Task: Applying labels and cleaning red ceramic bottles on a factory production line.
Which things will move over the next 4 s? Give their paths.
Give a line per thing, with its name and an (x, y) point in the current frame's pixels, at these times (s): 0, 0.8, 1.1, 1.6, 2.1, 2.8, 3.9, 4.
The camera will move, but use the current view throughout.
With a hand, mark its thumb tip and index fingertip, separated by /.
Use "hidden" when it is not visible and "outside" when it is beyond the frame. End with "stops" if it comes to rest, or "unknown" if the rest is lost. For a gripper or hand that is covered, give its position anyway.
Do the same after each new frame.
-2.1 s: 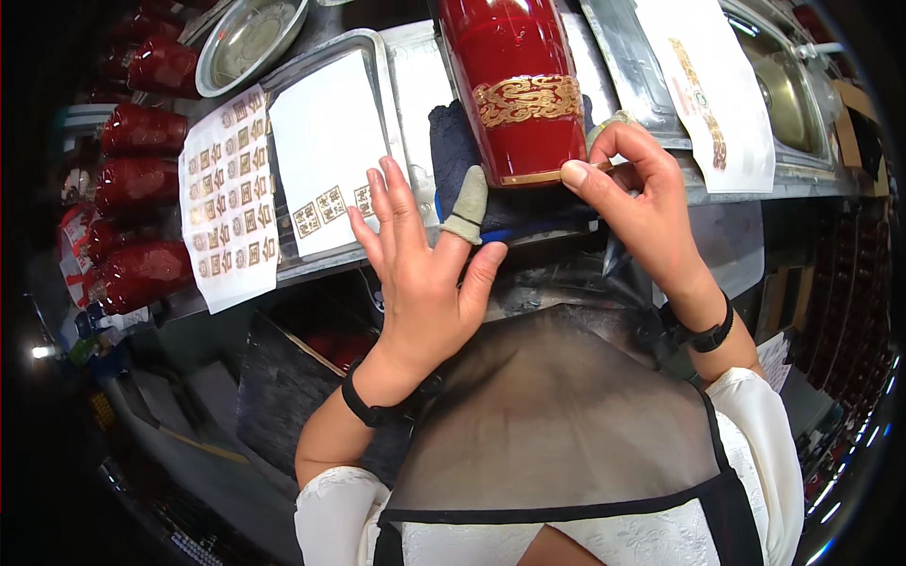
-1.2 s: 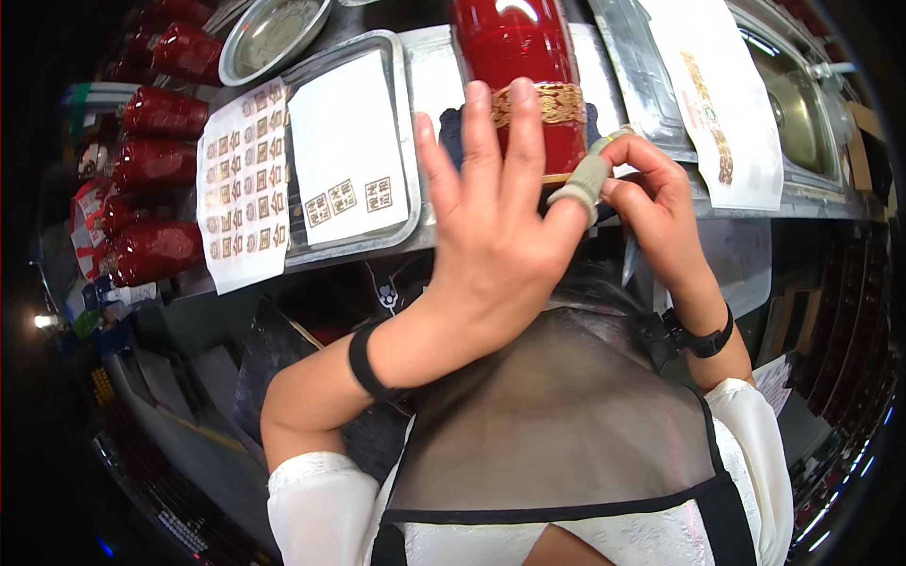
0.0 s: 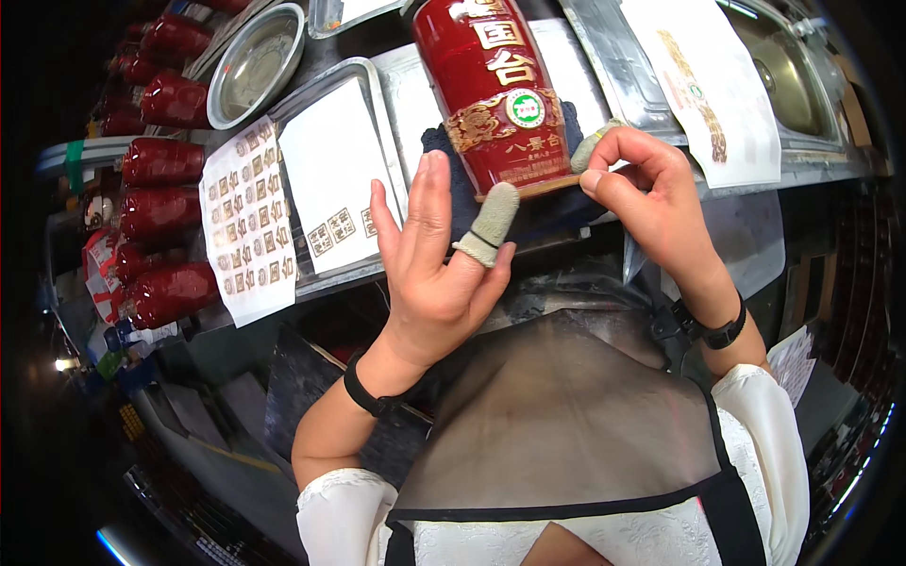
red ceramic bottle with gold lettering: (495, 88) (483, 97) (472, 94) (486, 88) stops
thin gold strip decal: (542, 187) (561, 173) (536, 190) (542, 193) (522, 202) (550, 187) (539, 190) (539, 189)
dark blue-grey scraper card: (631, 262) hidden hidden hidden hidden (640, 272) (634, 283) (634, 280)
left hand: (495, 247)/(498, 201) (527, 196)/(477, 112) (480, 241)/(449, 183) (491, 250)/(480, 201) (488, 254)/(473, 208) (500, 243)/(504, 199) (493, 252)/(481, 203) (494, 251)/(482, 201)
right hand: (586, 179)/(594, 187) (596, 177)/(603, 181) (592, 189)/(600, 191) (602, 197)/(610, 199) (580, 220)/(589, 217) (607, 181)/(615, 189) (602, 191)/(609, 196) (602, 190)/(610, 195)

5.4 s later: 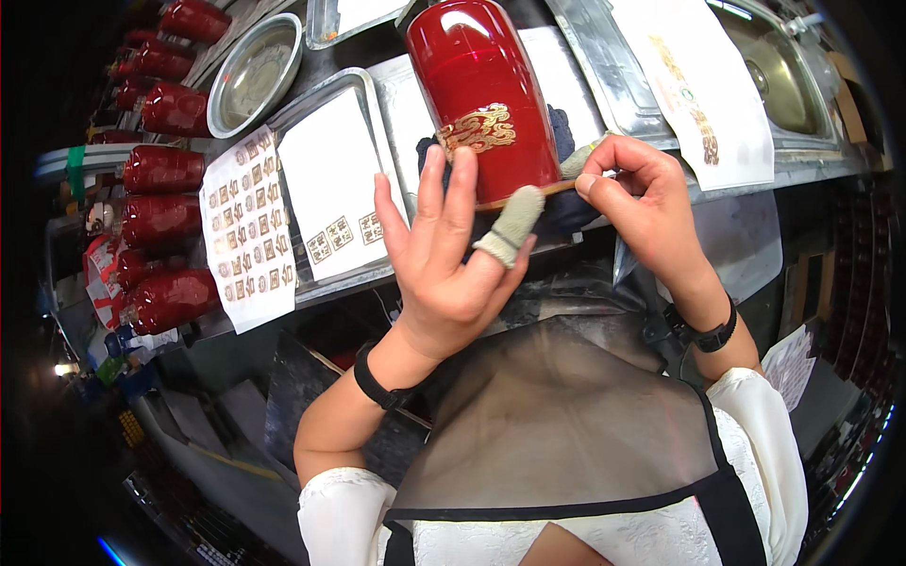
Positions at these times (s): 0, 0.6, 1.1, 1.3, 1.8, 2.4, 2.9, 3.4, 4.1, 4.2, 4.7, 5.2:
thin gold strip decal: (548, 190) (522, 200) (505, 203) (552, 186) (511, 201) (506, 203) (518, 197) stops
dark blue-grey scraper card: (621, 262) (618, 271) (618, 262) (615, 261) (596, 273) (596, 268) (596, 264) (585, 231) (564, 271) (565, 271) (570, 270) hidden
left hand: (509, 239)/(514, 198) (488, 244)/(454, 181) (520, 232)/(520, 202) (517, 204)/(529, 149) (485, 257)/(462, 202) (493, 254)/(480, 204) (512, 232)/(525, 204) (494, 229)/(451, 157) unknown
right hand: (583, 180)/(587, 186) (576, 188)/(582, 192) (575, 180)/(579, 187) (571, 181)/(575, 185) (542, 199)/(570, 185) (526, 195)/(569, 172) (567, 180)/(568, 166) (529, 216)/(557, 166) (540, 186)/(554, 157) (533, 191)/(550, 159) (556, 182)/(557, 165) (544, 251)/(527, 238)

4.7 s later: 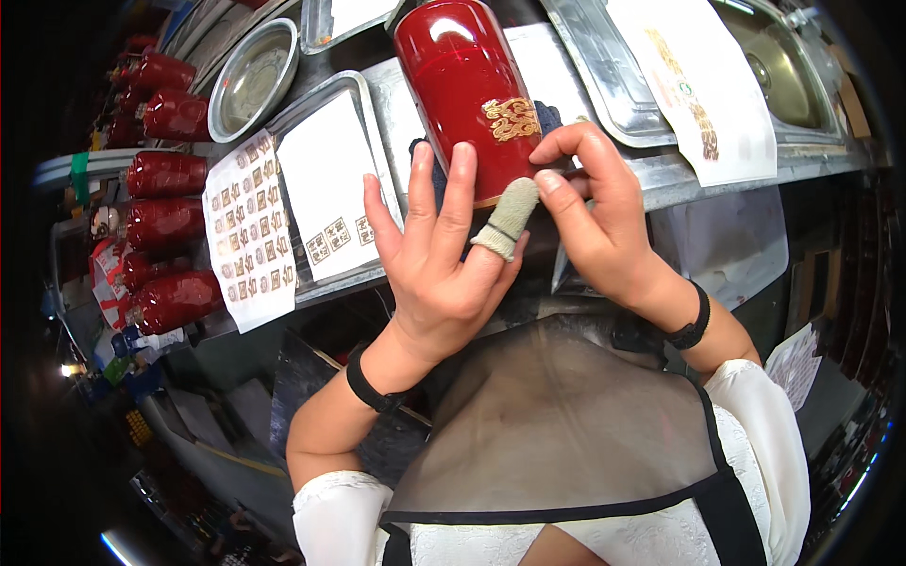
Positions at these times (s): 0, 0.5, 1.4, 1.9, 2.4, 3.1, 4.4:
square gold character decal: (317, 246) (317, 246) (317, 246) hidden hidden hidden (380, 167)
left hand: (506, 237)/(507, 209) (461, 231)/(458, 175) (498, 202)/(488, 152) (319, 241)/(299, 225) (327, 240)/(304, 229) (324, 236)/(303, 227) (356, 174)/(340, 124)
right hand: (547, 180)/(548, 163) (535, 250)/(517, 237) (555, 241)/(519, 226) (530, 254)/(509, 254) (615, 213)/(602, 192) (521, 262)/(495, 255) (490, 201)/(474, 184)

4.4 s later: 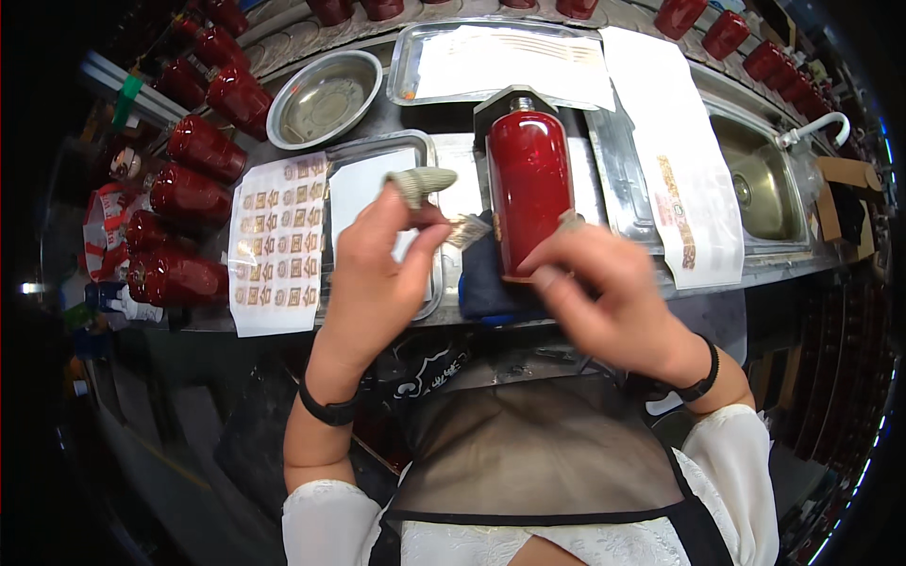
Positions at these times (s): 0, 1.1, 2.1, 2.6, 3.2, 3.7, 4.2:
square gold character decal: (466, 231) (534, 183) (534, 181) (535, 180) (535, 181) (538, 177) (543, 179)
dark blue-grey scraper card: hidden hidden hidden (605, 232) (611, 196) (614, 174) (580, 120)
left hand: (437, 229)/(440, 185) (517, 186)/(488, 135) (525, 183)/(487, 138) (510, 175)/(483, 138) (525, 180)/(487, 135) (541, 188)/(495, 138) (546, 194)/(500, 140)
right hand: (546, 278)/(538, 263) (558, 186)/(568, 148) (546, 183)/(567, 146) (576, 166)/(568, 138) (552, 177)/(568, 141) (623, 142)/(604, 142) (578, 139)/(577, 114)

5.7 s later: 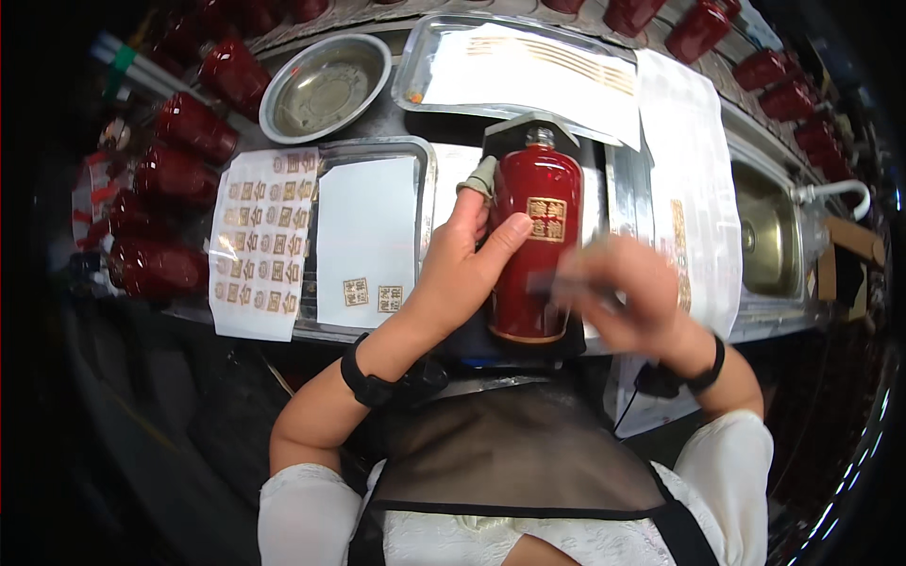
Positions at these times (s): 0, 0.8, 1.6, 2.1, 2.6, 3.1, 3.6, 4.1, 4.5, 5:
red ceramic bottle with gold lettering: (535, 241) (545, 220) (178, 447) (175, 453) (182, 439) (181, 448) stops
left hand: (526, 221)/(509, 177) (554, 139)/(526, 135) (144, 457)/(146, 460) (153, 455)/(155, 462) (158, 442)/(157, 455) (149, 257)/(134, 248) (154, 145)/(153, 159) (148, 140)/(147, 159) (152, 173)/(131, 187) (154, 230)/(129, 259)
right hand: (562, 281)/(561, 259) (565, 313)/(603, 248) (384, 415)/(311, 331) (450, 315)/(434, 232) (451, 329)/(429, 252) (464, 354)/(449, 292) (578, 298)/(591, 244) (579, 304)/(585, 253) (608, 310)/(619, 264) (592, 345)/(607, 296)

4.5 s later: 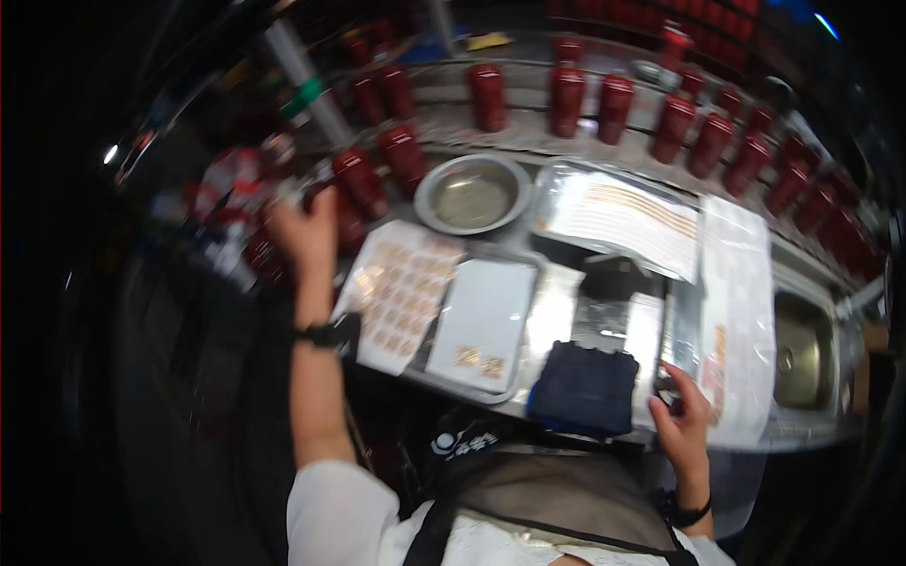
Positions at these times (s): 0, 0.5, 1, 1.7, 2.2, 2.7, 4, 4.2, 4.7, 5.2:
plain red ceramic bottle: (345, 222) (345, 222) (345, 222) (345, 222) (345, 222) (346, 218) (612, 351) stops
left hand: (323, 198)/(297, 198) (302, 242)/(269, 250) (305, 237)/(264, 232) (293, 247)/(260, 252) (315, 218)/(270, 220) (350, 188)/(306, 184) (578, 300)/(565, 277) (419, 239)/(411, 220) (422, 230)/(420, 221) (448, 196)/(449, 183)
right hand: (654, 402)/(667, 368) (639, 422)/(655, 385) (633, 411)/(649, 372) (651, 413)/(662, 382) (643, 420)/(655, 388) (659, 430)/(675, 399) (607, 421)/(650, 342) (618, 420)/(663, 351) (617, 419)/(658, 355) (619, 419)/(656, 351)

